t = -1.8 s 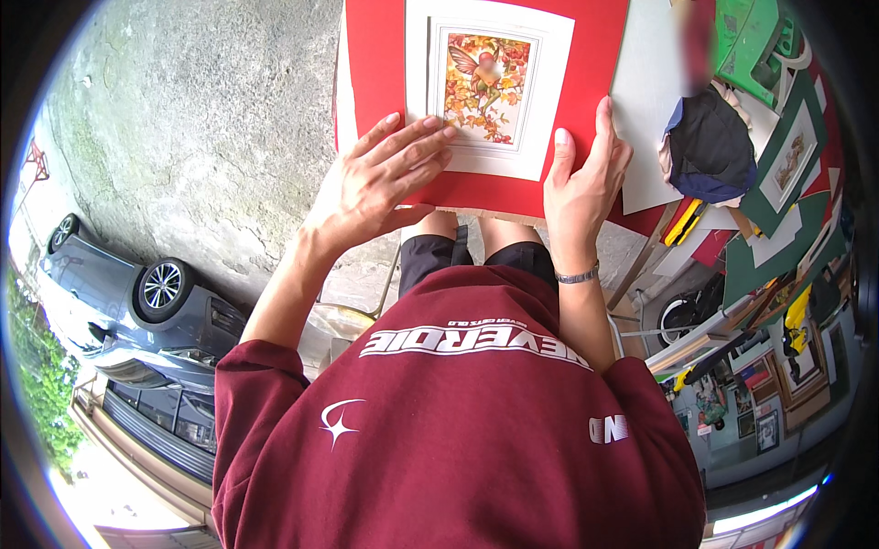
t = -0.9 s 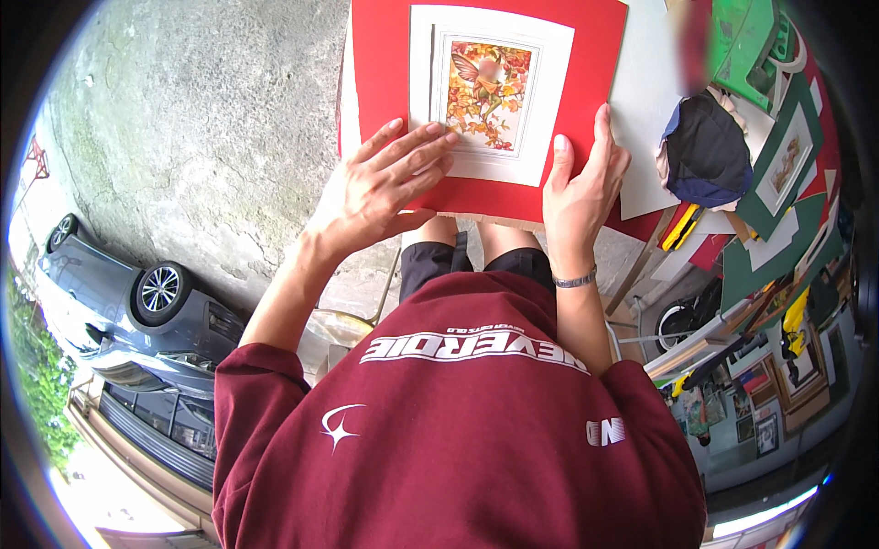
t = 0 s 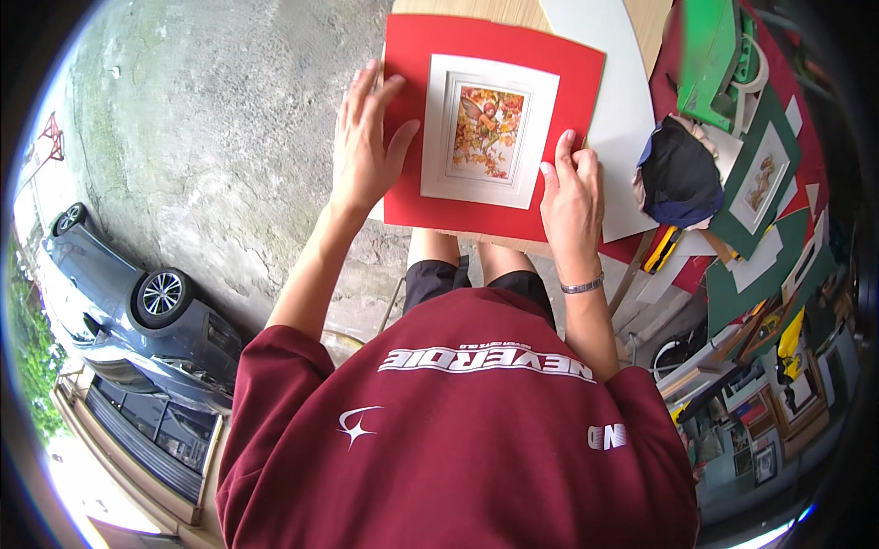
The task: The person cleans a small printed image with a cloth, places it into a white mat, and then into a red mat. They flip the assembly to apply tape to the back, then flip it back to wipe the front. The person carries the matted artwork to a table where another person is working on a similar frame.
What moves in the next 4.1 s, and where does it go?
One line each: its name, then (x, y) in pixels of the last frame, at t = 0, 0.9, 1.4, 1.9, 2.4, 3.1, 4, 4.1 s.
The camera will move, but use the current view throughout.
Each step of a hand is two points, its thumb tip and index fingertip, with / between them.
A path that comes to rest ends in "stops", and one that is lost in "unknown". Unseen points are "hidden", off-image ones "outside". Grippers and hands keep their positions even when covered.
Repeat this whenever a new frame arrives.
red-matted fairy print: (488, 133) (485, 126) (486, 132) (481, 135) (465, 128) (489, 152) (599, 249) (597, 253)
left hand: (415, 127)/(399, 80) (427, 109)/(387, 79) (430, 115)/(390, 84) (429, 131)/(394, 92) (409, 111)/(389, 85) (394, 93)/(419, 77) (467, 124)/(522, 95) (465, 137)/(520, 104)
right hand: (547, 164)/(563, 129) (548, 131)/(577, 136) (548, 138)/(578, 138) (548, 137)/(575, 133) (526, 142)/(565, 146) (568, 198)/(583, 162) (671, 321)/(679, 276) (670, 326)/(678, 281)

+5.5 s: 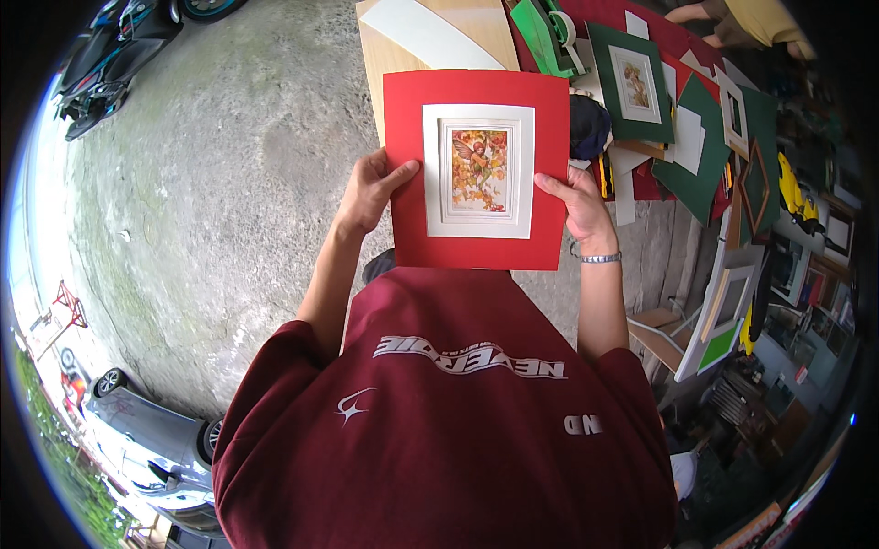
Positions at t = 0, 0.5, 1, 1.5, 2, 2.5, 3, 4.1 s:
red-matted fairy print: (478, 170) (453, 171) (455, 170) (452, 171) (449, 170) (448, 165) stops
left hand: (414, 161)/(417, 157) (381, 210)/(401, 194) (414, 182)/(402, 173) (415, 188)/(398, 170) (416, 193)/(422, 167) (457, 172)/(449, 135) (466, 171)/(457, 135) (463, 165)/(456, 130)
right hand: (540, 175)/(530, 164) (520, 187)/(499, 175) (501, 170)/(503, 167) (491, 178)/(498, 169) (481, 195)/(493, 176) (455, 121)/(450, 113) (451, 124)/(454, 119) (443, 120)/(447, 105)

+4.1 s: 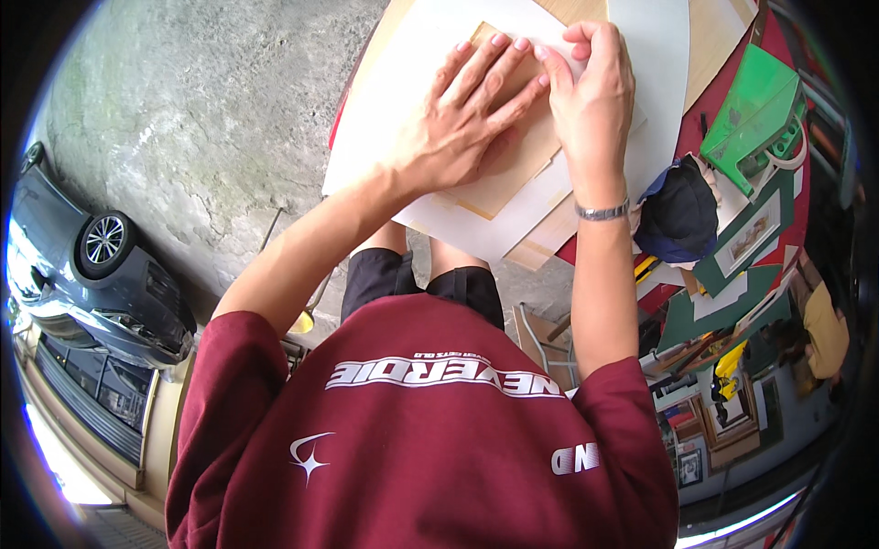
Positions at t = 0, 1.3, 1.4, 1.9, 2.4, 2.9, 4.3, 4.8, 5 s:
red-matted fairy print: (499, 119) (474, 140) (466, 160) (496, 162) (497, 161) (494, 159) (488, 161) (500, 172) (527, 109)
left hand: (510, 130)/(550, 81) (412, 243)/(386, 221) (372, 247)/(345, 224) (514, 17)/outside (519, 91)/(533, 73) (525, 82)/(529, 75) (411, 91)/(390, 54) (379, 236)/(349, 207) (362, 143)/(351, 116)
right hand: (544, 48)/(575, 38) (559, 65)/(576, 50) (586, 92)/(592, 87) (477, 277)/(468, 274) (554, 95)/(553, 71) (548, 87)/(552, 83) (563, 83)/(567, 63) (578, 131)/(598, 126) (616, 164)/(646, 156)

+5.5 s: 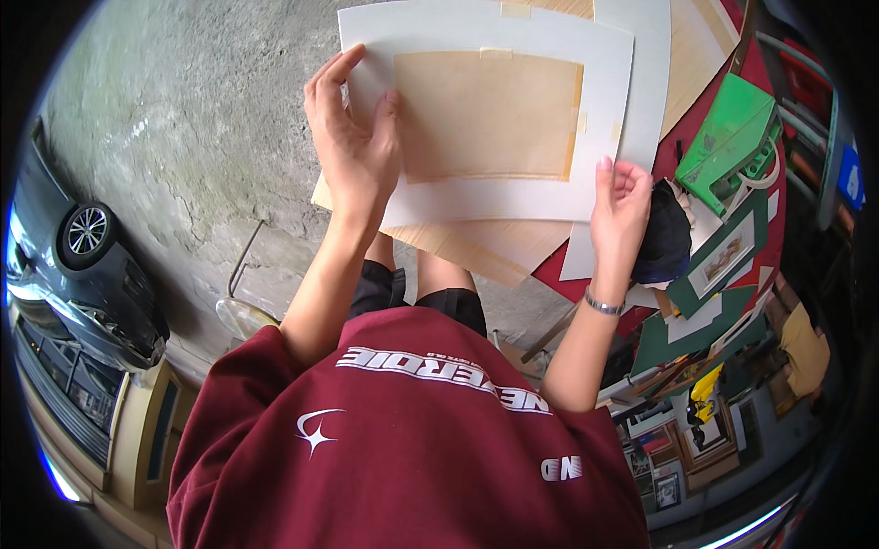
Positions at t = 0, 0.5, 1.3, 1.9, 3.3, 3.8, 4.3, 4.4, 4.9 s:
red-matted fairy print: (488, 117) (492, 174) (486, 177) (486, 178) (479, 173) stops
left hand: (391, 94)/(361, 51) (481, 165)/(486, 103) (470, 171)/(479, 156) (473, 178)/(480, 166) (473, 176)/(490, 152) (478, 170)/(490, 147) (485, 168)/(496, 144) stops
right hand: (598, 162)/(617, 168) (508, 182)/(540, 128) (518, 192)/(529, 165) (508, 179)/(510, 169) (514, 160)/(520, 155) (524, 150)/(524, 145) (523, 145)/(529, 144) (523, 145)/(528, 142) (528, 132)/(535, 136)

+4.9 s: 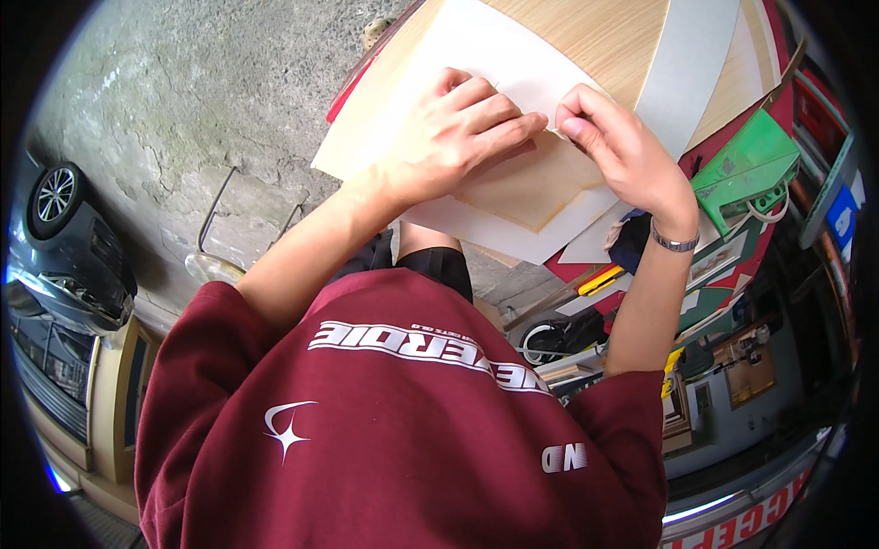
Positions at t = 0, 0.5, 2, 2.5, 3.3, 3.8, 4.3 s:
left hand: (514, 147)/(536, 123) (519, 146)/(537, 123) (525, 131)/(516, 111) (519, 128)/(522, 111) (525, 124)/(523, 108) (524, 127)/(521, 105) (545, 117)/(555, 98)
right hand: (566, 122)/(570, 126) (564, 135)/(570, 141) (574, 122)/(574, 121) (577, 118)/(580, 120) (560, 115)/(559, 112) (569, 109)/(565, 102) (573, 122)/(574, 116)

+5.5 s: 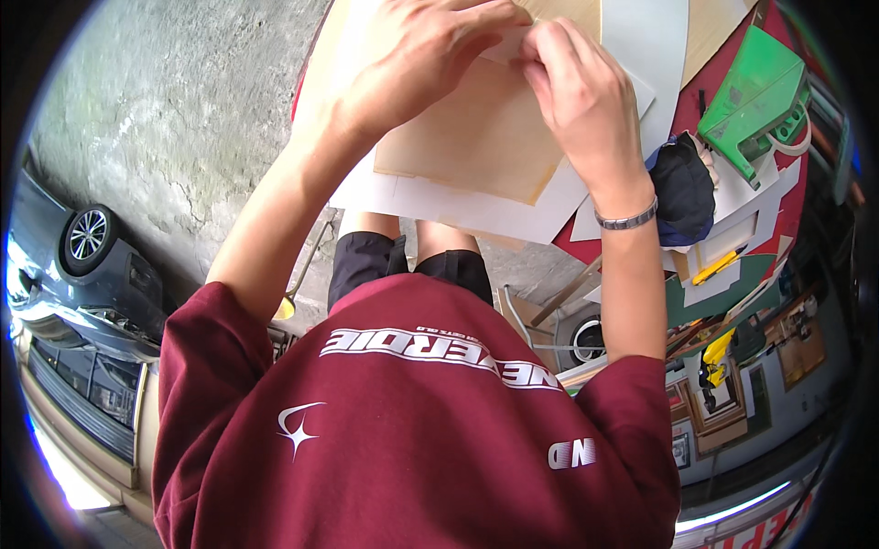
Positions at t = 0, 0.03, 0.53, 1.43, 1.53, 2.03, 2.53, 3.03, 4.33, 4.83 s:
red-matted fairy print: (478, 126) (477, 124) (476, 112) (452, 118) (448, 115) (433, 132) (546, 253) (491, 107) (490, 99) (490, 99)
dark blue and black cloth: (683, 189) (683, 189) (683, 189) (683, 189) (683, 189) (683, 189) (683, 189) (683, 189) (581, 206) (457, 137)
left hand: (498, 44)/(526, 17) (498, 42)/(528, 12) (496, 27)/outside (323, 62)/(299, 27) (323, 78)/(309, 47) (178, 118)/(177, 83) (303, 358)/(297, 363) (408, 203)/(417, 165) (389, 156)/(404, 72) (383, 155)/(406, 71)
right hand: (534, 62)/(533, 45) (528, 58)/(527, 42) (515, 45)/(516, 13) (543, 164)/(573, 151) (512, 163)/(558, 152) (588, 144)/(601, 136) (670, 176)/(685, 158) (575, 221)/(587, 204) (617, 203)/(625, 185) (455, 162)/(434, 115)

